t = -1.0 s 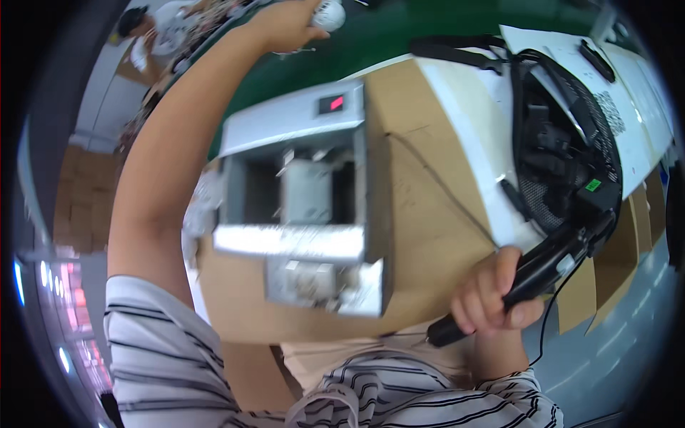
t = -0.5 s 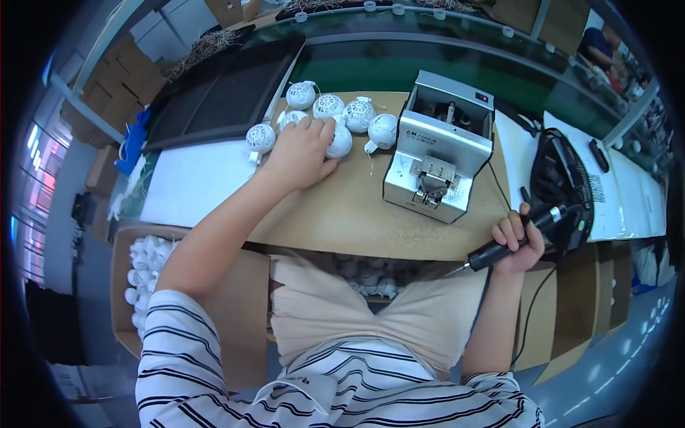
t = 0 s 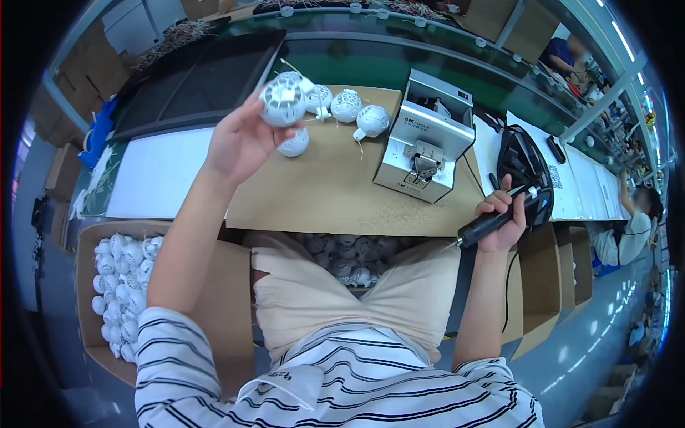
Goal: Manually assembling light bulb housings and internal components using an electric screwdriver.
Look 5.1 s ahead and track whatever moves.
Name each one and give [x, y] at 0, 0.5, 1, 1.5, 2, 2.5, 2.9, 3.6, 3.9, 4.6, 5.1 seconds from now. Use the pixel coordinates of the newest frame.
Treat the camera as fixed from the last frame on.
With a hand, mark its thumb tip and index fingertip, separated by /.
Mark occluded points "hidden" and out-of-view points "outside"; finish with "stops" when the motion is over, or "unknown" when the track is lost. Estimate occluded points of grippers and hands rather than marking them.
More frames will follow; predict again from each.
black electric screwdriver: [496, 218] [508, 163] [420, 196] [391, 183] [481, 187] [490, 171] [404, 206] [390, 202] [434, 220] [490, 242] [479, 233]
white lattice bulb housing: [283, 103] [339, 208] [342, 210] [342, 213] [333, 206] [333, 208] [335, 205] [336, 206] [332, 205] hidden hidden
left hand: [262, 103]/[282, 85] [338, 231]/[351, 194] [339, 228]/[352, 189] [338, 231]/[350, 194] [337, 228]/[344, 192] [332, 209]/[344, 192] [330, 201]/[344, 189] [338, 202]/[347, 191] [335, 204]/[342, 189] [341, 268]/[336, 266] [302, 156]/[305, 118]
right hand: [514, 192]/[509, 182] [477, 132]/[494, 118] [434, 174]/[439, 121] [404, 170]/[399, 120] [495, 165]/[500, 128] [473, 141]/[490, 120] [426, 193]/[421, 140] [401, 186]/[390, 140] [468, 217]/[463, 172] [519, 241]/[521, 199] [495, 233]/[500, 190]

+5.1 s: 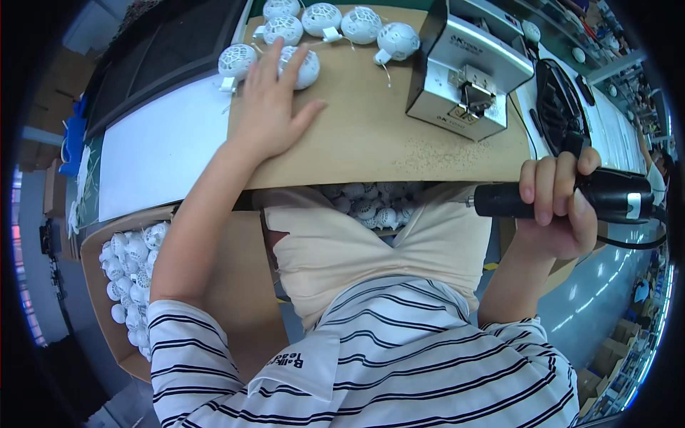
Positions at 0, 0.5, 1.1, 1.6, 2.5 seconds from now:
black electric screwdriver: [562, 199] [577, 176] [595, 144] [544, 167] [503, 156]
white lattice bulb housing: [299, 67] [287, 80] [358, 118] [368, 148] [372, 160]
left hand: [318, 92]/[318, 45] [307, 99]/[293, 55] [359, 141]/[362, 90] [364, 175]/[384, 121] [366, 169]/[388, 134]

